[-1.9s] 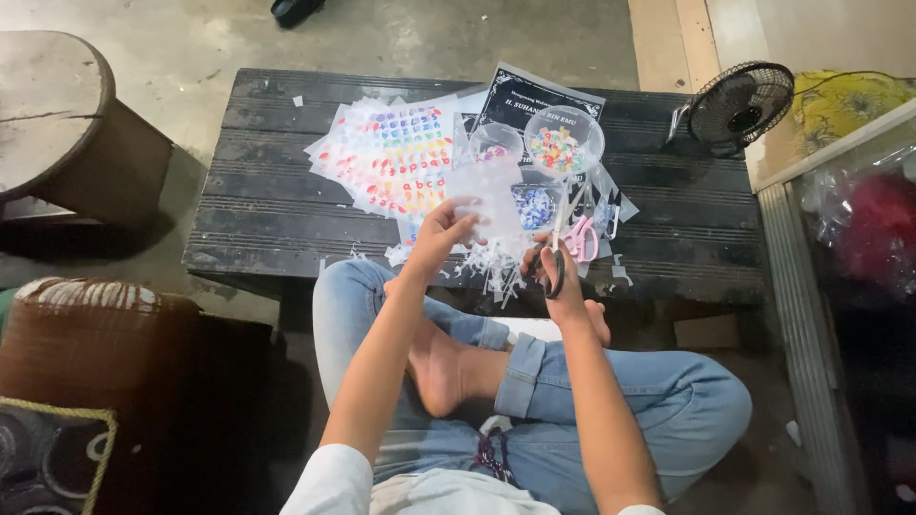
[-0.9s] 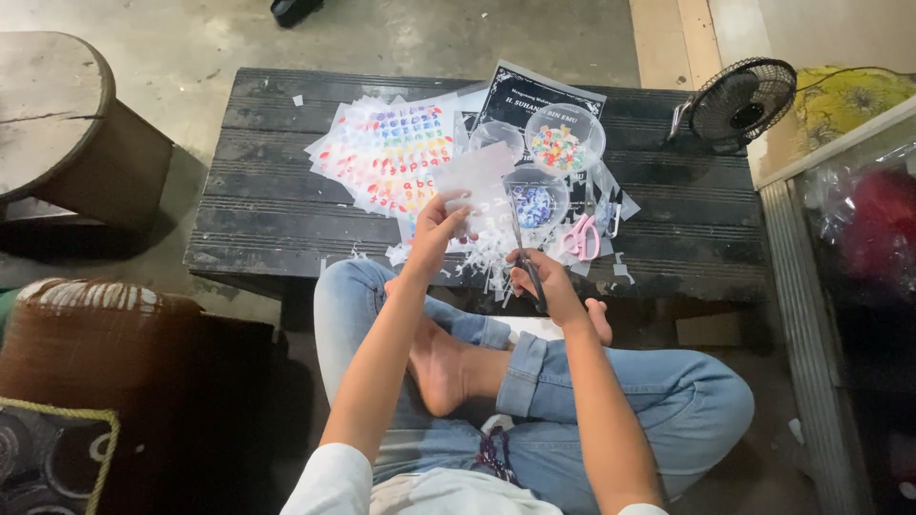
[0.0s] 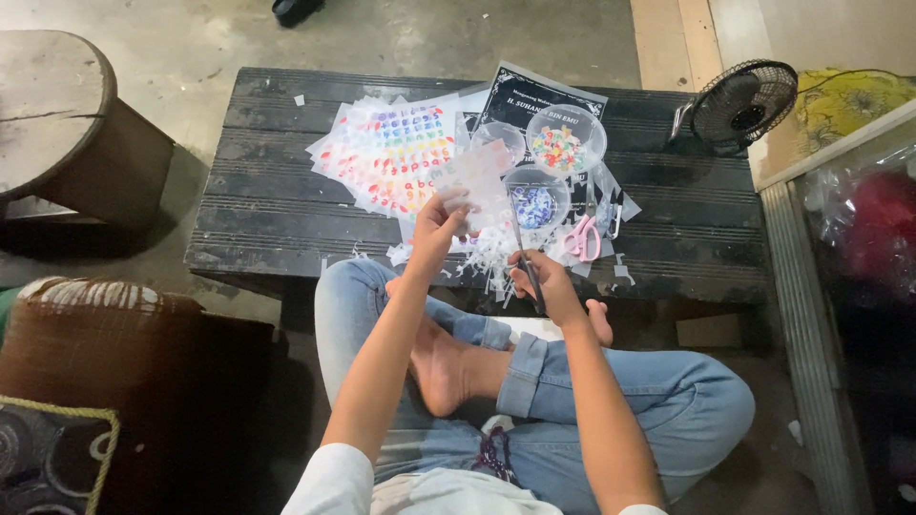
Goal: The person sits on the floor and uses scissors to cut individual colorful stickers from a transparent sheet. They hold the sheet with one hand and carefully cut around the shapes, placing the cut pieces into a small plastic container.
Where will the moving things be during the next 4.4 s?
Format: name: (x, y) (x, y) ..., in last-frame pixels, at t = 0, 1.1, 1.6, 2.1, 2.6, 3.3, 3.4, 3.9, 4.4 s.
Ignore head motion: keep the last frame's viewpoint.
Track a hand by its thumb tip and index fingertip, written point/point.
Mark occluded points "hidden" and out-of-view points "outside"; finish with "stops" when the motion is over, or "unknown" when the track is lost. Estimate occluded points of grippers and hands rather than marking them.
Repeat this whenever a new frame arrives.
black-handled scissors: (522, 253) (526, 253) (526, 253) (527, 253) (527, 253) (527, 253) (526, 253) (548, 240) (558, 240)
translucent alphabet sticker sheet: (474, 187) (477, 190) (484, 200) (484, 199) (484, 197) (481, 194) (477, 190) (494, 223) (508, 233)
left hand: (466, 209)/(464, 192) (468, 211)/(467, 196) (473, 215)/(474, 201) (473, 215)/(473, 200) (473, 216)/(472, 198) (472, 215)/(470, 197) (470, 213)/(466, 195) (471, 226)/(478, 211) (488, 223)/(489, 208)
right hand: (510, 268)/(510, 264) (512, 269)/(517, 264) (512, 269)/(518, 265) (512, 271)/(518, 268) (512, 270)/(518, 268) (514, 270)/(518, 267) (512, 269)/(517, 266) (527, 255)/(529, 248) (523, 261)/(540, 245)

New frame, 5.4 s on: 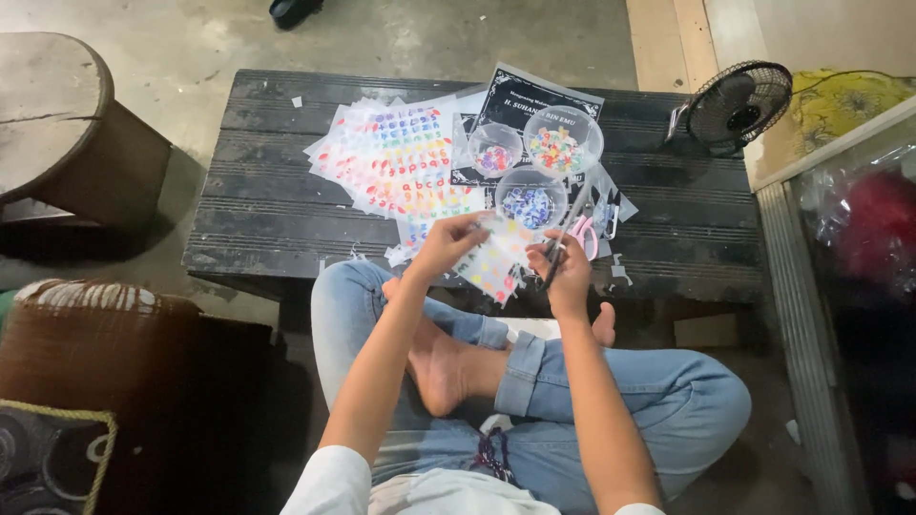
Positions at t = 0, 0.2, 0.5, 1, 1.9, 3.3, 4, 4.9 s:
black-handled scissors: (560, 240) (557, 240) (559, 240) (577, 235) (503, 253) (513, 251) (510, 252) (503, 272)
translucent alphabet sticker sheet: (497, 255) (500, 276) (499, 257) (518, 228) (479, 195) (481, 194) (476, 192) (469, 189)
left hand: (483, 238)/(487, 219) (492, 256)/(500, 237) (472, 217)/(487, 202) (502, 237)/(502, 218) (463, 208)/(462, 193) (470, 215)/(466, 199) (465, 212)/(460, 195) (448, 202)/(445, 189)
right hand: (526, 251)/(544, 235) (524, 255)/(542, 240) (527, 252)/(545, 242) (545, 242)/(560, 236) (490, 278)/(492, 264) (498, 266)/(503, 260) (497, 270)/(503, 265) (494, 297)/(499, 278)

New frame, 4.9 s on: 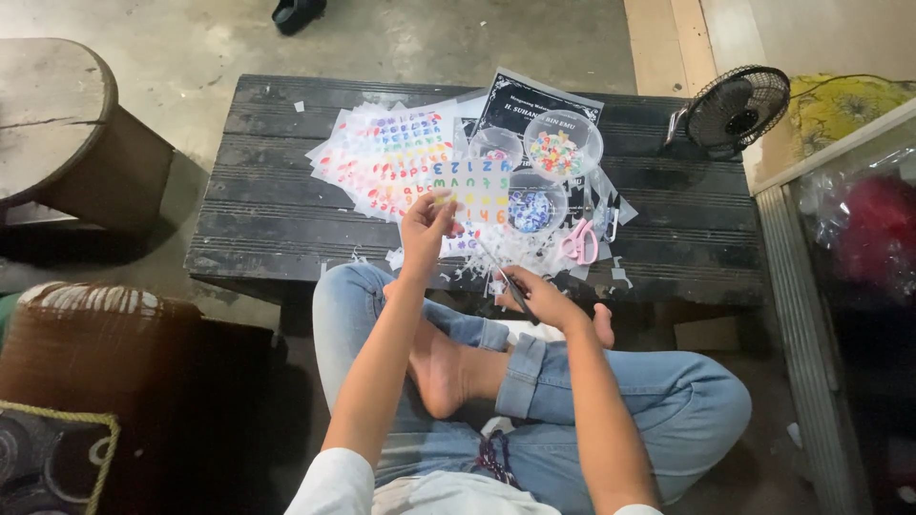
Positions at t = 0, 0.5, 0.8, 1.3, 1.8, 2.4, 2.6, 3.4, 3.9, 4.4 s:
black-handled scissors: (504, 275) (537, 272) stops
translucent alphabet sticker sheet: (471, 192) (494, 223) (505, 237) (503, 238) (507, 237) (506, 237) (506, 237) (508, 237) (506, 236) (501, 228)
left hand: (450, 205)/(447, 192) (465, 220)/(467, 204) (471, 228)/(477, 212) (471, 227)/(478, 214) (469, 228)/(476, 213) (472, 230)/(479, 215) (472, 229)/(478, 216) (472, 231)/(479, 215) (471, 229)/(478, 214) (472, 226)/(474, 211)
right hand: (495, 299)/(500, 280) (534, 295)/(527, 279) (533, 301)/(528, 279) (534, 305)/(529, 281) (541, 299)/(533, 276) (538, 305)/(533, 282) stops

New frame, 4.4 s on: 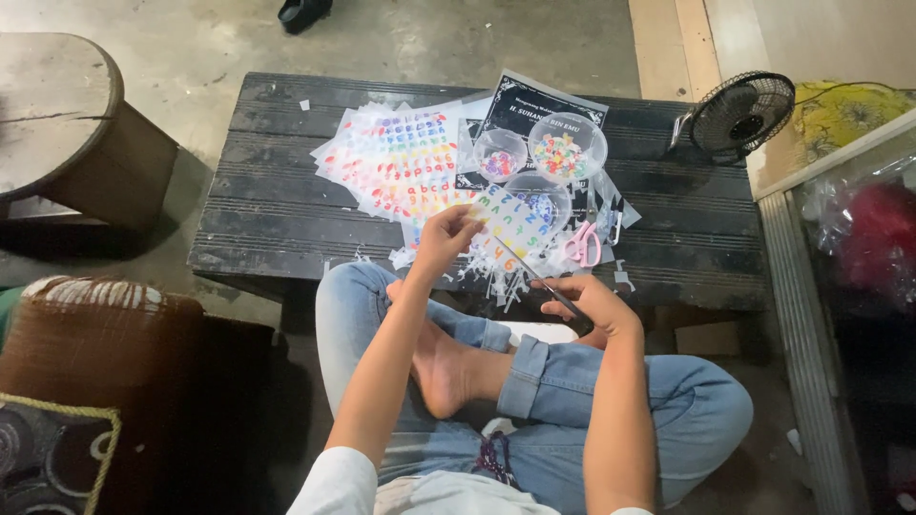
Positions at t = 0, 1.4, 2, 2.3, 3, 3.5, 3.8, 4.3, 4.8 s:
black-handled scissors: (540, 279) (556, 249) (565, 244) (558, 243) (520, 262) (528, 251) (529, 249) (540, 241) (543, 244)
translucent alphabet sticker sheet: (505, 229) (492, 208) (512, 230) (512, 231) (500, 230) (501, 233) stops
left hand: (477, 226)/(478, 211) (469, 212)/(464, 206) (494, 242)/(487, 237) (492, 242)/(489, 235) (494, 247)/(504, 243) (502, 249)/(508, 245) (502, 253)/(504, 249) (504, 253)/(507, 249) (488, 245)/(487, 244)
right hand: (538, 311)/(534, 285) (532, 264)/(546, 242) (535, 255)/(556, 240) (535, 254)/(554, 244) (517, 258)/(526, 247) (507, 261)/(527, 249) (516, 261)/(531, 246) (515, 263)/(543, 242) (521, 264)/(553, 238)

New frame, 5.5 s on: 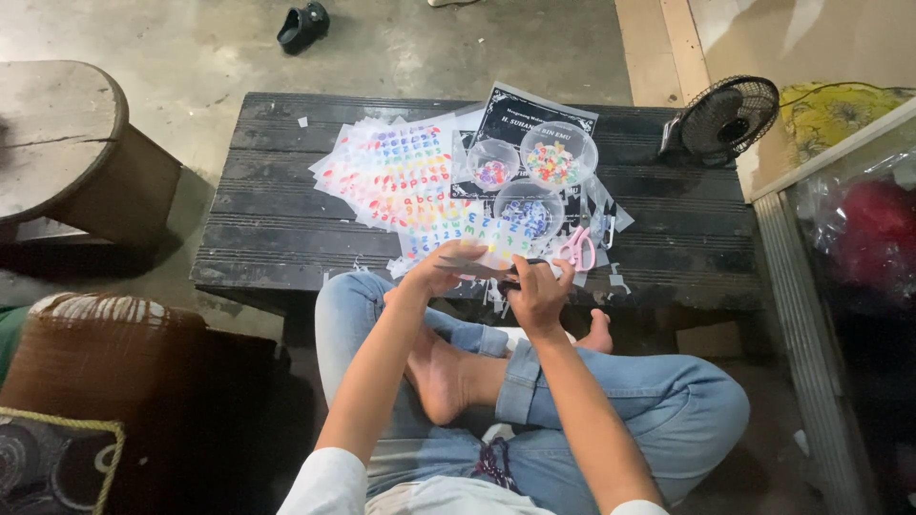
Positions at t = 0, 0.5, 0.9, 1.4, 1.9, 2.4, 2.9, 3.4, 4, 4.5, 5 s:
black-handled scissors: (501, 275) (507, 260) (518, 260) (545, 247) (525, 251) (547, 249) (552, 248) (554, 249) (534, 240) (543, 242) (510, 225)
translucent alphabet sticker sheet: (497, 243) (453, 221) (449, 230) (446, 251) stops
left hand: (484, 247)/(486, 251) (460, 228)/(447, 234) (454, 230)/(417, 225) (511, 265)/(514, 266) (509, 260)/(509, 261) (510, 250)/(509, 250) (521, 265)/(524, 264) (518, 266)/(518, 258) (469, 268)/(467, 271) (473, 362)/(464, 366) (411, 337)/(405, 344)
right hand: (505, 260)/(514, 255) (520, 254)/(527, 246) (526, 256)/(534, 246) (518, 267)/(531, 247) (502, 272)/(519, 248) (519, 253)/(538, 244) (523, 254)/(538, 245) (527, 257)/(545, 242) (506, 265)/(524, 243) (505, 262)/(524, 242) (473, 253)/(493, 235)

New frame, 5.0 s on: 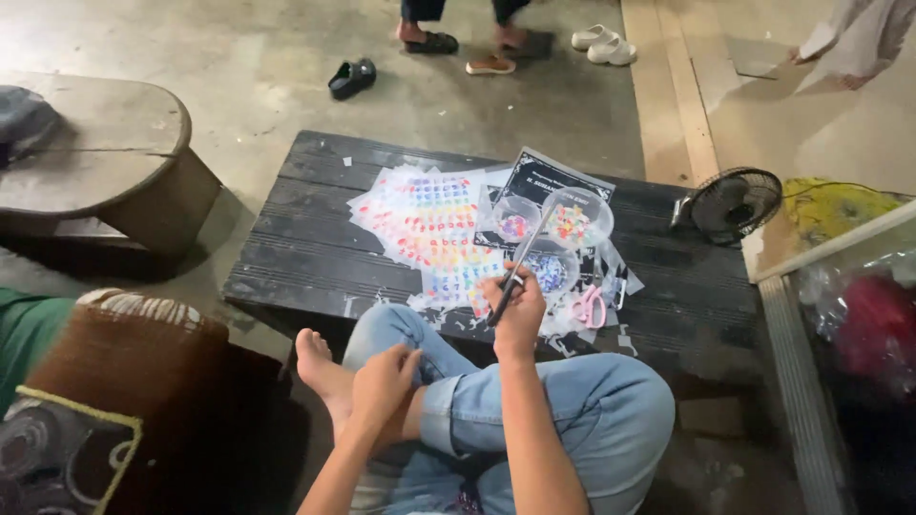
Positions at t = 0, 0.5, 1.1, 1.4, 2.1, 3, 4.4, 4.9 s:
black-handled scissors: (521, 260) (504, 274) (535, 282) (535, 280) (545, 291) (535, 278) (529, 288) (542, 285)
left hand: (415, 354)/(407, 361) (477, 285)/(490, 306) (501, 343)/(497, 343) (503, 376)/(501, 374) (510, 377)/(510, 378) (501, 291)/(501, 295) (507, 293)/(510, 293) (509, 295)/(510, 296)
right hand: (484, 281)/(504, 267) (476, 292)/(498, 273) (508, 288)/(528, 275) (506, 291)/(526, 278) (515, 298)/(537, 286) (509, 284)/(525, 274) (508, 300)/(523, 286) (520, 293)/(535, 282)

